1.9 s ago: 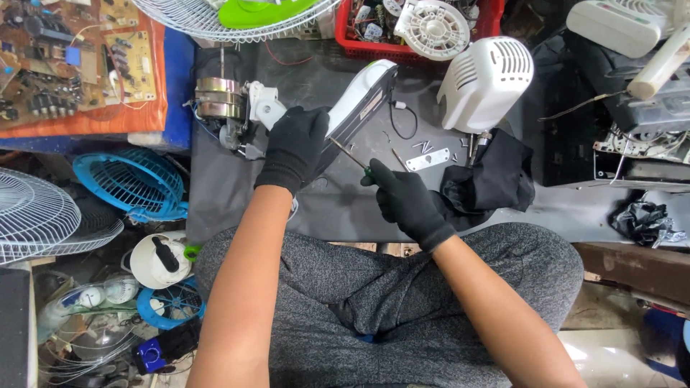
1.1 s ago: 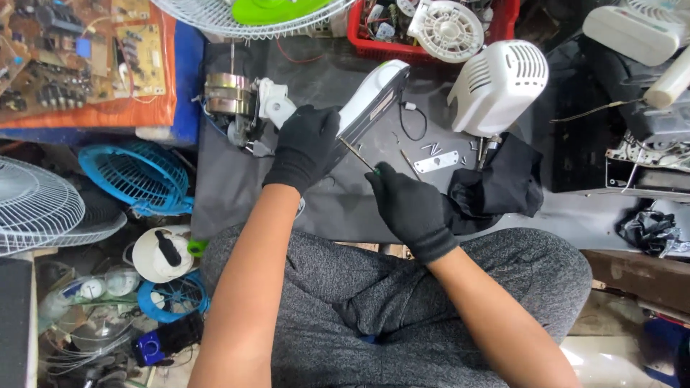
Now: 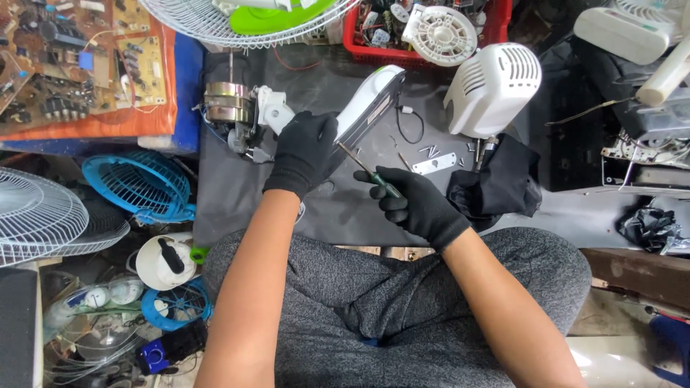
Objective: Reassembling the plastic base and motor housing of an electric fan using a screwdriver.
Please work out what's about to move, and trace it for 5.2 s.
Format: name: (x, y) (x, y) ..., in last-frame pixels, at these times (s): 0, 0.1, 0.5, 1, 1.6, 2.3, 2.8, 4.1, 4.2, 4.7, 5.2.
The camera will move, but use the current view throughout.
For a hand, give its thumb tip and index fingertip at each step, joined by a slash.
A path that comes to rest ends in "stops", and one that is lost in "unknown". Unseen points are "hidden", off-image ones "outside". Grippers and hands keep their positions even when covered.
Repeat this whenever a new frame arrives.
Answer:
green-handled screwdriver: (373, 175) (373, 176) (373, 175) (372, 169) (372, 170) (372, 170) (377, 166) (420, 148) (415, 146) (409, 140) (417, 139)
left hand: (335, 120)/(329, 138) (335, 119)/(330, 138) (335, 121)/(332, 133) (334, 119)/(332, 133) (334, 117)/(332, 136) (336, 119)/(333, 135) (337, 123)/(334, 131) (348, 143)/(335, 118) stops
right hand: (381, 167)/(372, 175) (376, 168)/(371, 179) (378, 164)/(371, 176) (368, 177)/(369, 161) (369, 174)/(371, 164) (375, 178)/(366, 160) (375, 168)/(382, 165) (417, 152)/(414, 144) (415, 149)/(412, 142) (415, 129)/(411, 150) (415, 133)/(418, 141)

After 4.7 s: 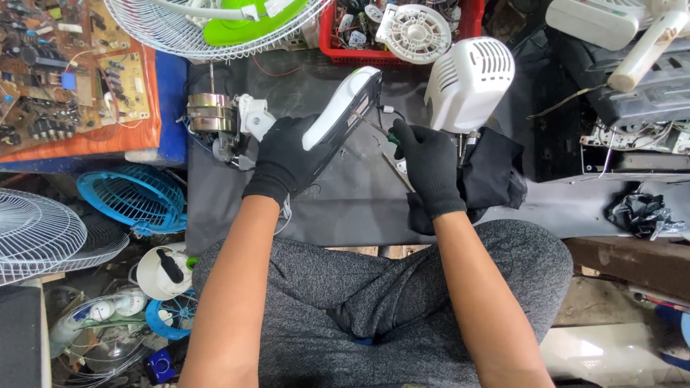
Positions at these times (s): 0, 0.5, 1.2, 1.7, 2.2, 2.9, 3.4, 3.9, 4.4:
green-handled screwdriver: (392, 138) (401, 136) (391, 142) (388, 144) (362, 144) (337, 153) (361, 146) (364, 149) (406, 129)
left hand: (332, 143)/(318, 119) (329, 146)/(318, 121) (329, 146)/(320, 120) (327, 148)/(317, 121) (326, 155)/(318, 118) (320, 152)/(318, 123) (327, 155)/(322, 118) (329, 151)/(319, 120) (329, 146)/(318, 118)
right hand: (397, 127)/(395, 147) (399, 131)/(403, 138) (391, 138)/(397, 142) (386, 140)/(393, 146) (346, 154)/(360, 153) (315, 154)/(329, 156) (337, 155)/(351, 158) (349, 155)/(361, 158) (395, 122)/(400, 140)

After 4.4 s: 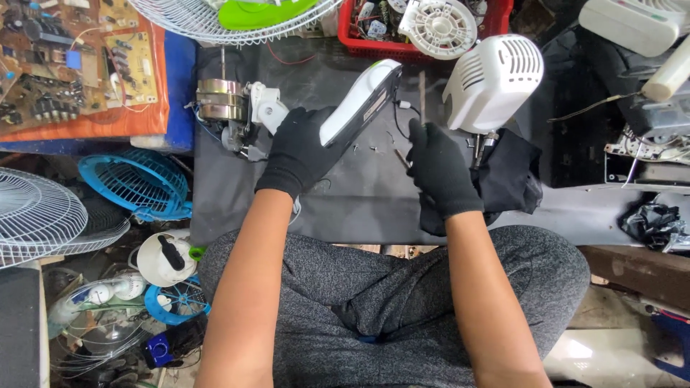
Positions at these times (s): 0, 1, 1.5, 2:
green-handled screwdriver: (423, 125) (407, 141) (409, 130) (411, 130)
right hand: (412, 118)/(416, 136) (415, 135)/(417, 146) (412, 124)/(417, 145) (425, 123)/(414, 141)

